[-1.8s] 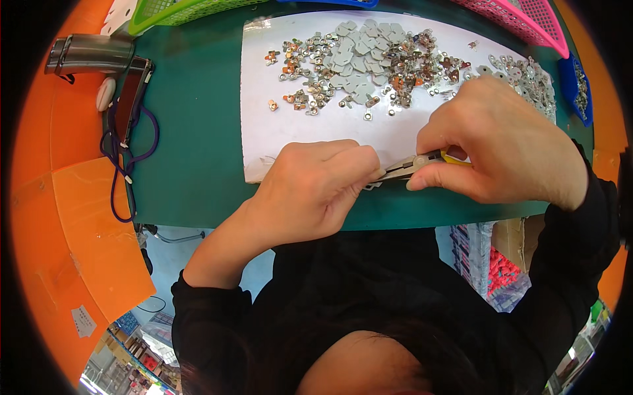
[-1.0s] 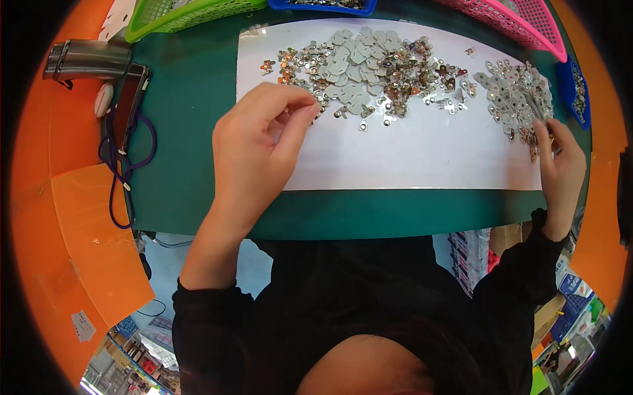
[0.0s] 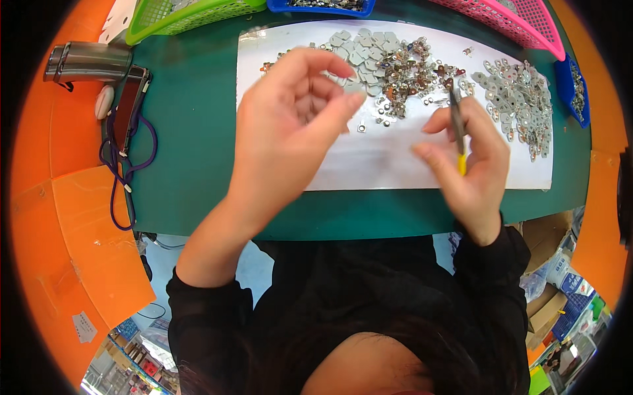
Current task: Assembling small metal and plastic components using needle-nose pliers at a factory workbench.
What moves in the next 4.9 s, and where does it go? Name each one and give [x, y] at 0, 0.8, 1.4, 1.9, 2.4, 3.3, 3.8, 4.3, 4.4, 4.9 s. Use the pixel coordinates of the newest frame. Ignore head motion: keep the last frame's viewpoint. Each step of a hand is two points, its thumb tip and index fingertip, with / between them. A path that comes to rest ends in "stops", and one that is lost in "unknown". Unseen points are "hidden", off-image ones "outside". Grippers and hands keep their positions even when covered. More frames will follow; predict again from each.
yellow-handled needle-nose pliers: [458, 123] [402, 179] [406, 127] [404, 161] [393, 166] [410, 166] [399, 170] [401, 180] stops
small gray plastic plate: [354, 90] [333, 182] [357, 175] [373, 187] [366, 199] [337, 183] [339, 186] [346, 197] [348, 198] [351, 203]
small metal contact tab: hidden hidden [370, 142] [378, 183] [367, 180] [346, 175] [349, 179] [356, 191] [358, 194] [359, 196]
left hand: [359, 106]/[350, 92] [323, 191]/[317, 176] [341, 180]/[341, 170] [355, 194]/[363, 186] [354, 200]/[355, 190] [329, 185]/[316, 187] [332, 188]/[318, 188] [345, 198]/[328, 199] [348, 202]/[332, 202] [342, 199]/[343, 195]
right hand: [412, 150]/[429, 126] [376, 181]/[376, 167] [384, 141]/[391, 133] [386, 185]/[398, 171] [376, 203]/[385, 179] [421, 154]/[395, 132] [410, 158]/[397, 132] [416, 170]/[397, 143] [415, 173]/[396, 148] [409, 169]/[401, 149]

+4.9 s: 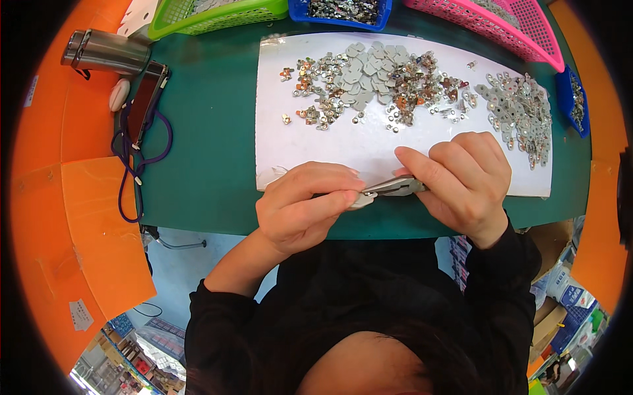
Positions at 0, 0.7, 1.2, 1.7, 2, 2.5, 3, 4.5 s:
yellow-handled needle-nose pliers: [408, 185] [417, 205] [411, 202] [432, 175] [427, 167] [424, 167] [423, 166] [428, 159]
small gray plastic plate: [362, 199] [358, 181] [359, 190] [359, 163] [369, 166] [374, 168] [373, 166] [375, 157]
small metal contact tab: [370, 195] [365, 184] [366, 177] [366, 171] [375, 171] [381, 174] [379, 171] [381, 165]
left hand: [353, 197]/[356, 191] [345, 182]/[338, 175] [349, 191]/[343, 189] [353, 165]/[350, 160] [362, 166]/[359, 165] [364, 167]/[364, 165] [360, 169]/[359, 164] [370, 158]/[366, 155]
right hand: [415, 173]/[409, 153] [410, 223]/[406, 212] [406, 222]/[400, 235] [425, 203]/[436, 176] [429, 188]/[443, 161] [435, 185]/[445, 156] [436, 181]/[446, 155] [428, 171]/[441, 156]

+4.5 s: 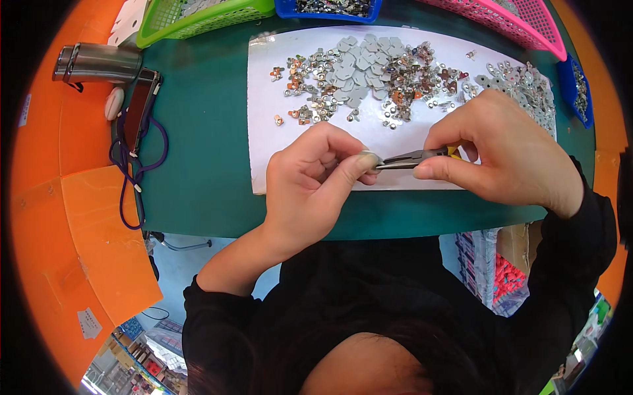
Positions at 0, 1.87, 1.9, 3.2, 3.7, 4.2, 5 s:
yellow-handled needle-nose pliers: [427, 157] [481, 108] [479, 109] [419, 148] [428, 147] [452, 115] [402, 127]
small gray plastic plate: [372, 157] [326, 151] [330, 152] [389, 171] [388, 164] [348, 126] [337, 149]
left hand: [366, 158]/[362, 155] [313, 148]/[310, 145] [317, 149]/[313, 146] [383, 175]/[381, 168] [377, 166]/[377, 162] [343, 132]/[337, 126] [326, 147]/[328, 133]
right hand: [428, 170]/[442, 153] [468, 119]/[473, 103] [466, 118]/[472, 102] [406, 156]/[401, 141] [409, 160]/[402, 145] [431, 124]/[431, 108] [387, 135]/[386, 119]

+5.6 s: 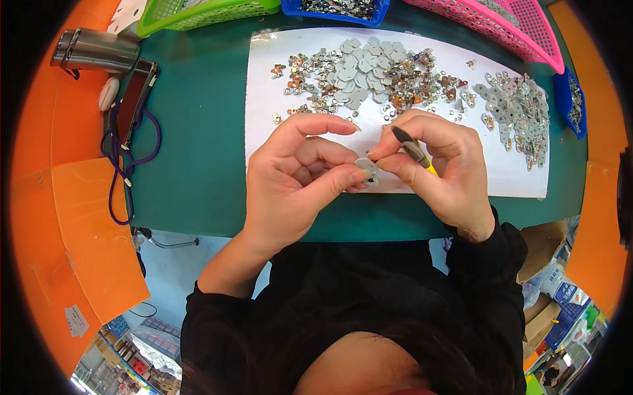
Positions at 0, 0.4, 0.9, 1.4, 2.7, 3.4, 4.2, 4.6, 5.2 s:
yellow-handled needle-nose pliers: [417, 155] [413, 169] [410, 170] [389, 163] [417, 162] [404, 159] [424, 158] [421, 165] [430, 160]
small gray plastic plate: [367, 171] [367, 170] [367, 170] [354, 161] [351, 154] [358, 160] [371, 176] hidden hidden
small metal contact tab: [370, 156] [375, 168] [370, 163] [354, 153] [352, 144] [358, 152] hidden hidden hidden
left hand: [355, 171]/[345, 126] [355, 172]/[363, 150] [351, 166]/[360, 147] [341, 162]/[343, 146] [330, 140]/[334, 157] [348, 149]/[344, 165] [348, 169]/[351, 172] [348, 171]/[349, 173] [369, 160]/[371, 162]
right hand: [388, 162]/[383, 153] [376, 180]/[375, 162] [383, 182]/[389, 155] [378, 177]/[388, 151] [403, 175]/[412, 148] [414, 170]/[424, 139] [430, 170]/[444, 143] [423, 175]/[438, 149] [430, 171]/[445, 145]

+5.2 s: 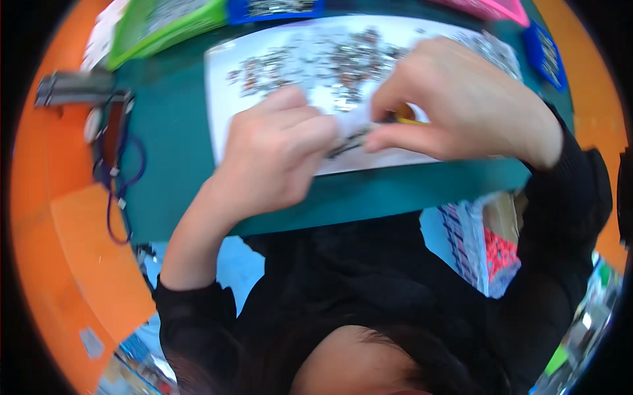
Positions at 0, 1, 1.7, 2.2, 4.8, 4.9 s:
yellow-handled needle-nose pliers: [374, 132] [381, 153] [369, 113] [371, 119] [496, 73] [490, 65]
left hand: [319, 145]/[319, 147] [333, 160]/[332, 162] [305, 113]/[320, 136] [319, 129]/[321, 96] unknown
right hand: [375, 142]/[388, 115] [385, 162]/[394, 145] [345, 132]/[336, 115] [345, 134]/[346, 120] [483, 72]/[492, 68] [480, 66]/[489, 62]

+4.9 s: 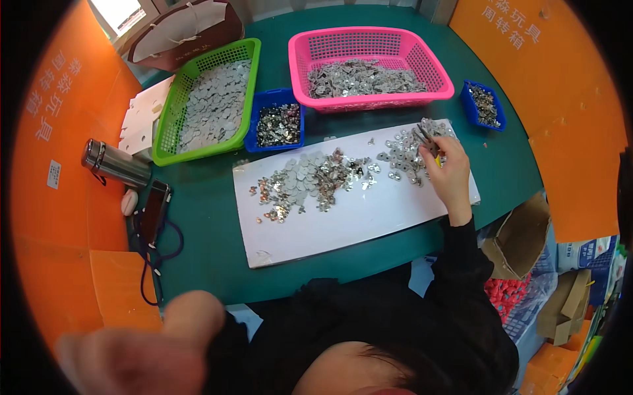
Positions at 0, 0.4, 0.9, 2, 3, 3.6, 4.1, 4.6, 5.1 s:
yellow-handled needle-nose pliers: [432, 147] [425, 145] [394, 153] [402, 157] [399, 176] [393, 182] [395, 182] [333, 240] [324, 244]
small gray plastic plate: hidden hidden hidden hidden hidden hidden [307, 180] [302, 225] [297, 241]
right hand: [425, 151]/[432, 145] [418, 148]/[425, 141] [385, 158]/[393, 152] [395, 160]/[396, 150] [382, 172]/[380, 180] [376, 177]/[373, 184] [374, 181]/[372, 184] [316, 230]/[310, 220] [300, 244]/[300, 234]

